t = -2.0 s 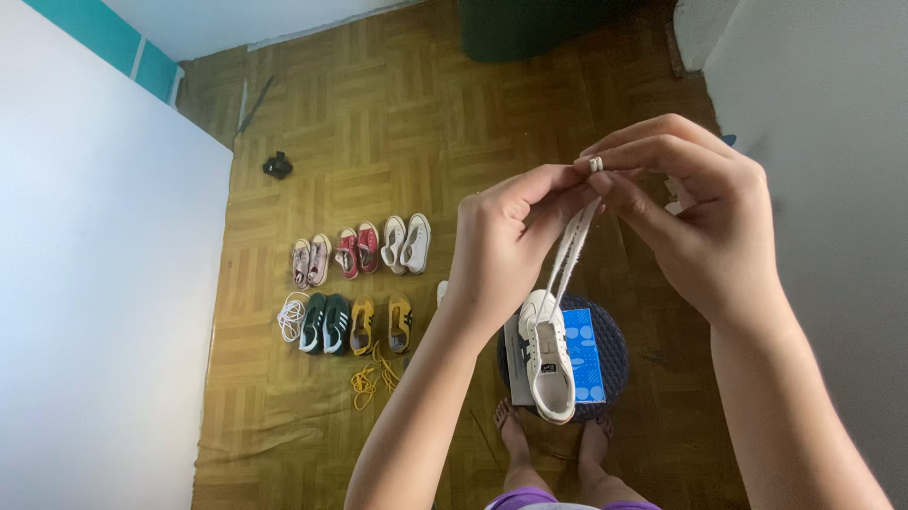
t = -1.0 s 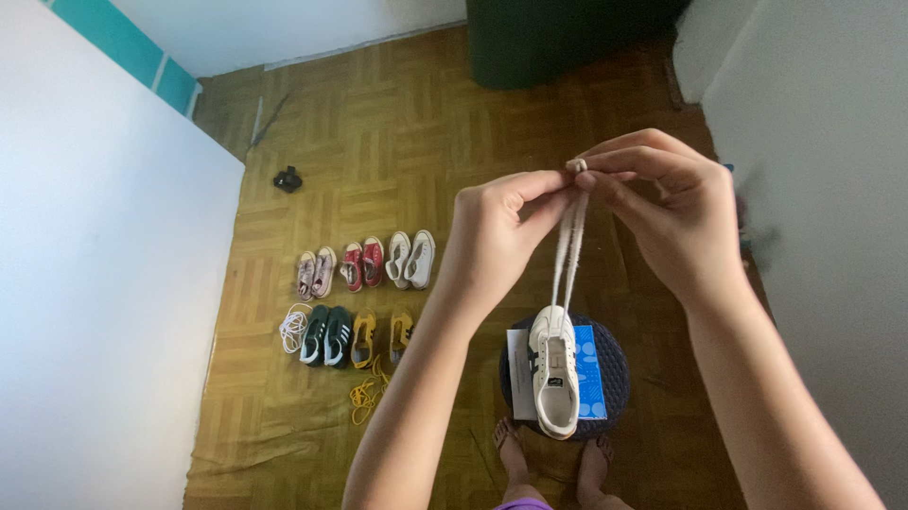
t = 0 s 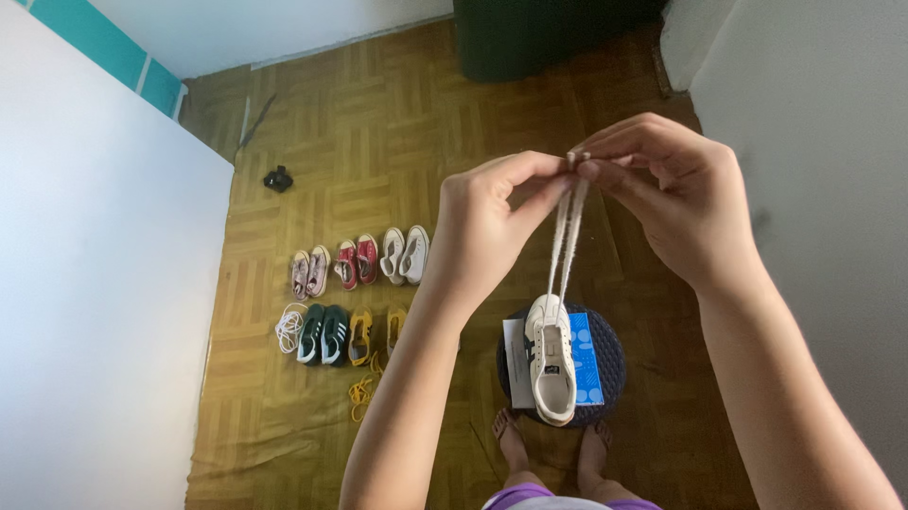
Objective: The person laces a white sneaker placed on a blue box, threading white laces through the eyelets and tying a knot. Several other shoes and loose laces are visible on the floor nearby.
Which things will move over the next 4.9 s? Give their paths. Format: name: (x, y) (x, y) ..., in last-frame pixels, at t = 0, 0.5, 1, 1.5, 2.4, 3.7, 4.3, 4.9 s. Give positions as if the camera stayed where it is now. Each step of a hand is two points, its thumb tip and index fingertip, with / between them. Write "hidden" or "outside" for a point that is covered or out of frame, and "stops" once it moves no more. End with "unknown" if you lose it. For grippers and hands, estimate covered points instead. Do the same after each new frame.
white shoelace: (565, 238) (556, 344) (566, 327) (571, 327) (569, 327) (568, 323) (567, 328) (614, 269)
white sneaker with dark stripes: (549, 360) (549, 360) (568, 313) (570, 315) (568, 335) (569, 345) (572, 359) (572, 359)
left hand: (563, 185)/(568, 170) (508, 377)/(505, 384) (551, 328)/(556, 312) (565, 328)/(563, 312) (563, 331)/(551, 340) (566, 333)/(565, 336) (551, 330)/(547, 332) (600, 252)/(600, 243)
right hand: (590, 168)/(587, 158) (620, 346)/(618, 344) (567, 370)/(586, 350) (589, 346)/(596, 347) (582, 335)/(597, 336) (576, 347)/(575, 344) (592, 353)/(598, 353) (634, 236)/(634, 235)

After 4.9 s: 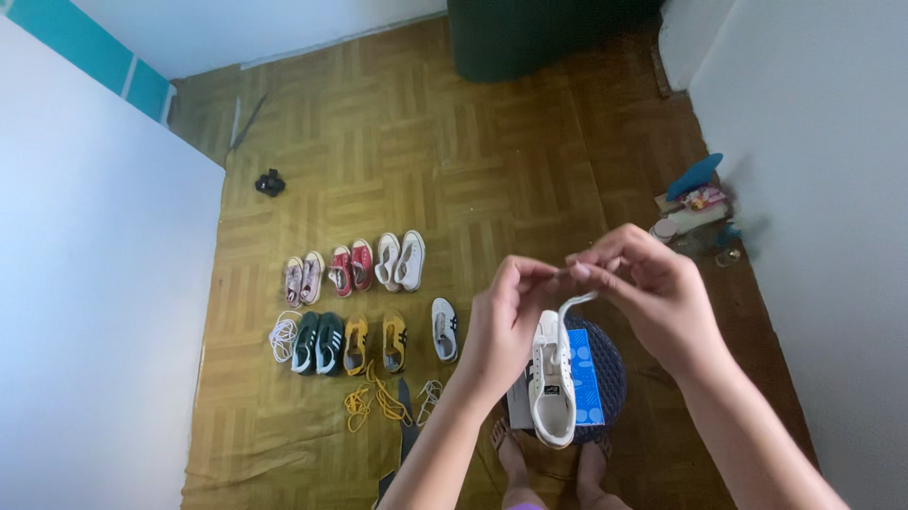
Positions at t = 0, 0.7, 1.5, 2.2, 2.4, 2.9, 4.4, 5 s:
white shoelace: (565, 306) (548, 287) (544, 295) (539, 305) (539, 306) (539, 298) (517, 331) (516, 327)
white sneaker with dark stripes: (552, 378) (552, 378) (552, 378) (552, 378) (552, 378) (552, 378) (552, 364) (552, 357)
left hand: (551, 286)/(551, 276) (542, 239)/(549, 227) (539, 232)/(518, 222) (541, 246)/(545, 233) (541, 244)/(544, 229) (544, 232)/(546, 213) (540, 368)/(535, 370) (559, 370)/(552, 371)
right hand: (584, 272)/(584, 270) (564, 221)/(566, 217) (555, 218)/(553, 209) (556, 232)/(546, 197) (555, 231)/(549, 214) (552, 221)/(547, 212) (539, 327)/(539, 324) (541, 322)/(543, 317)

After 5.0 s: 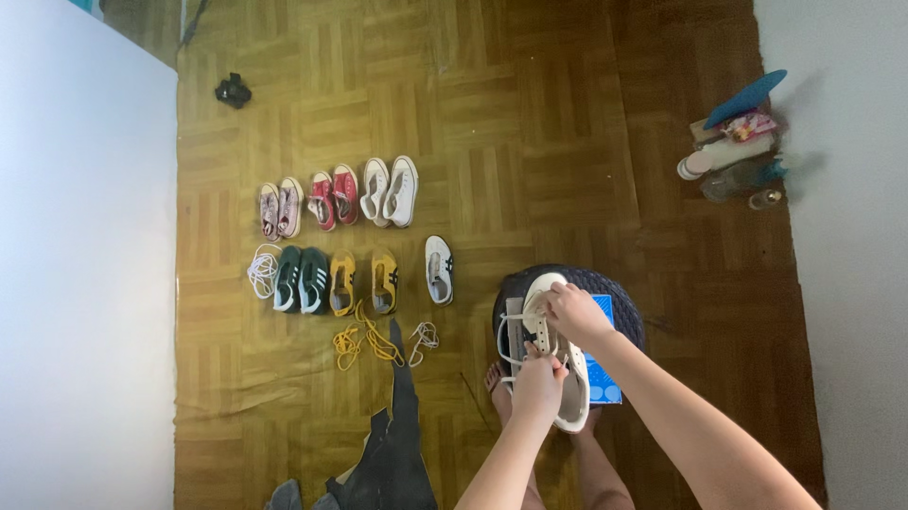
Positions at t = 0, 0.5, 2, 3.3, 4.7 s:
white shoelace: (519, 317) (520, 315) (529, 311) (545, 314) (634, 467)
left hand: (565, 371)/(557, 370) (566, 369)/(558, 370) (569, 367)/(565, 362) (532, 335)/(524, 336) (705, 399)/(710, 359)
right hand: (548, 313)/(551, 306) (560, 318)/(559, 311) (559, 329)/(555, 323) (563, 325)/(576, 304) (561, 347)/(555, 324)

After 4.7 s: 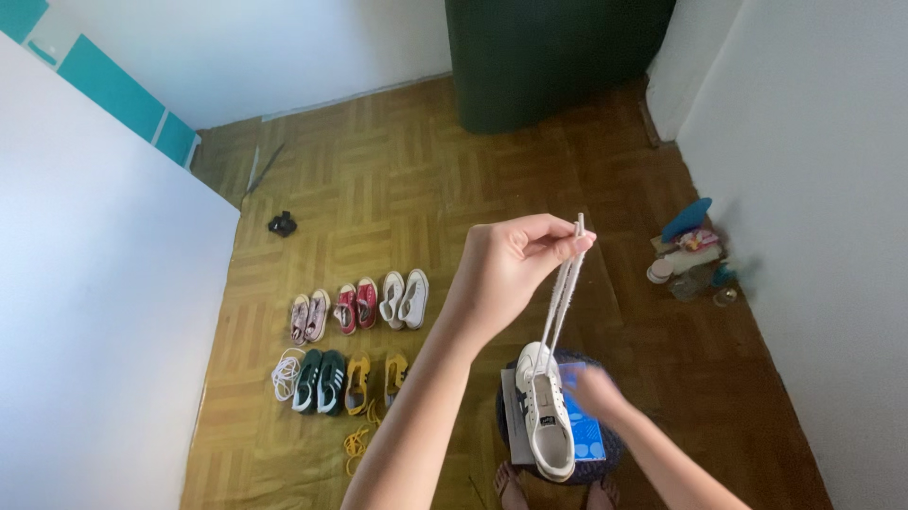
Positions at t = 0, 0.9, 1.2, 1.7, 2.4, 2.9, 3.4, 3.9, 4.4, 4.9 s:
white shoelace: (562, 295) (554, 311) (559, 311) (569, 309) (567, 309) (563, 310) (559, 347) (556, 335) (561, 335) (551, 319)
left hand: (579, 240)/(583, 233) (546, 235)/(554, 225) (558, 241)/(563, 231) (574, 230)/(583, 217) (564, 232)/(572, 217) (564, 233)/(566, 222) (506, 229)/(513, 231) (527, 356)/(523, 357) (521, 344)/(522, 318) (497, 325)/(496, 329)
right hand: (561, 385)/(555, 367) (557, 221)/(548, 211) (571, 225)/(558, 211) (581, 235)/(568, 202) (583, 222)/(574, 207) (575, 216)/(565, 212) (627, 226)/(612, 230) (593, 364)/(598, 355) (583, 333)/(586, 317) (579, 356)/(580, 354)

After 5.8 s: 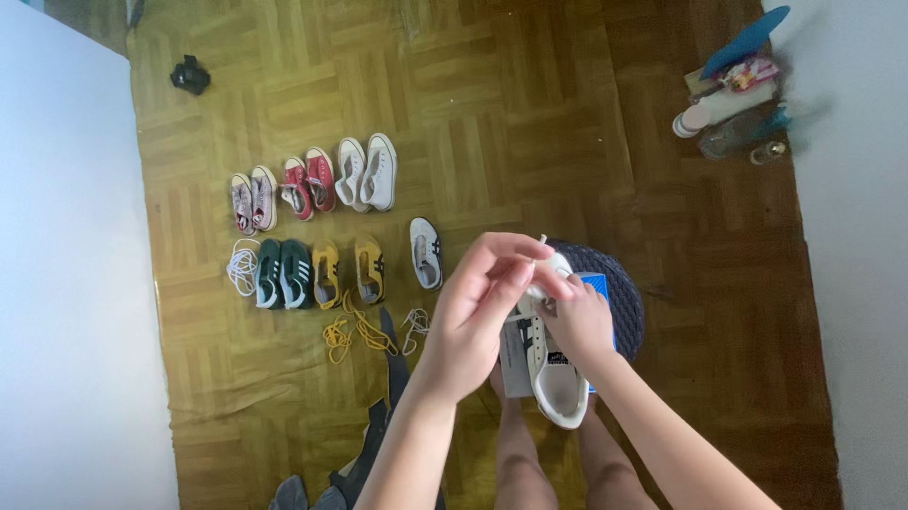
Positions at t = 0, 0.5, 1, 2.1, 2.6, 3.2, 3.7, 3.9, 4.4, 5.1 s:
white shoelace: (532, 295) (505, 313) (573, 292) (610, 278) (592, 289) (574, 296) (580, 292) (578, 294) (581, 280) (573, 264)
left hand: (518, 266)/(547, 258) (440, 231)/(447, 201) (521, 280)/(522, 267) (586, 278)/(581, 290) (593, 288)/(595, 284) (565, 301)/(562, 295) (574, 295)/(572, 287) (553, 300)/(549, 296) (586, 282)/(576, 272) (572, 272)/(566, 272)
right hand: (539, 306)/(554, 289) (550, 301)/(557, 299) (621, 279)/(614, 283) (668, 263)/(654, 280) (588, 314)/(590, 298) (593, 293)/(578, 302) (598, 292)/(581, 297) (613, 285)/(597, 288) (594, 285)/(574, 281) (589, 270)/(573, 267)

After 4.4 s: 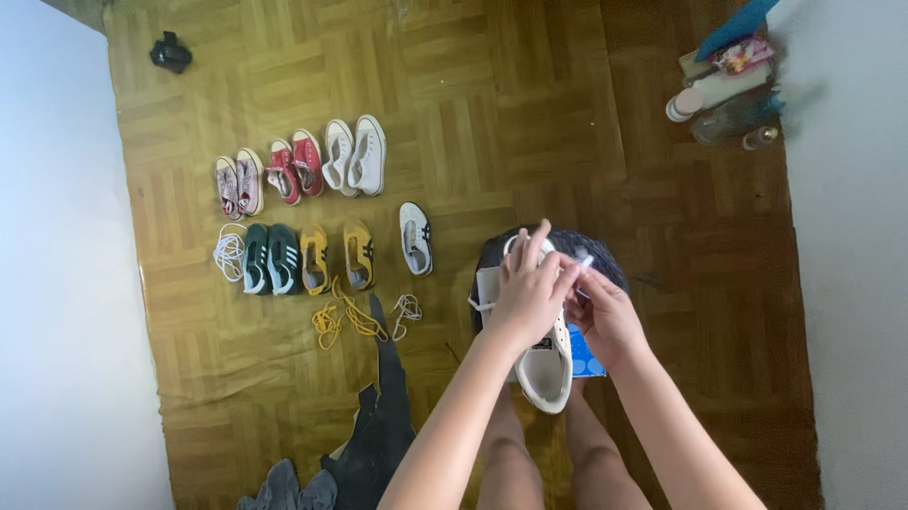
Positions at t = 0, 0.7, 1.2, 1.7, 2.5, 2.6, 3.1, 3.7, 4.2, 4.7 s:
white shoelace: (570, 266) (562, 250) (571, 261) (575, 268) (586, 254) (567, 270) (550, 277) (550, 272) (546, 275) (544, 279)
left hand: (575, 268)/(565, 258) (561, 258)/(555, 258) (564, 262)/(560, 271) (584, 258)/(570, 278) (561, 222)/(556, 202) (540, 275)/(535, 268) (542, 299)/(539, 292) stops
right hand: (583, 271)/(563, 267) (578, 256)/(562, 253) (598, 253)/(581, 255) (577, 273)/(582, 270) (579, 287)/(575, 297) (568, 282)/(565, 295) (562, 277)/(560, 288) (550, 281)/(559, 280) (549, 284)/(563, 288) (547, 294)/(557, 280)

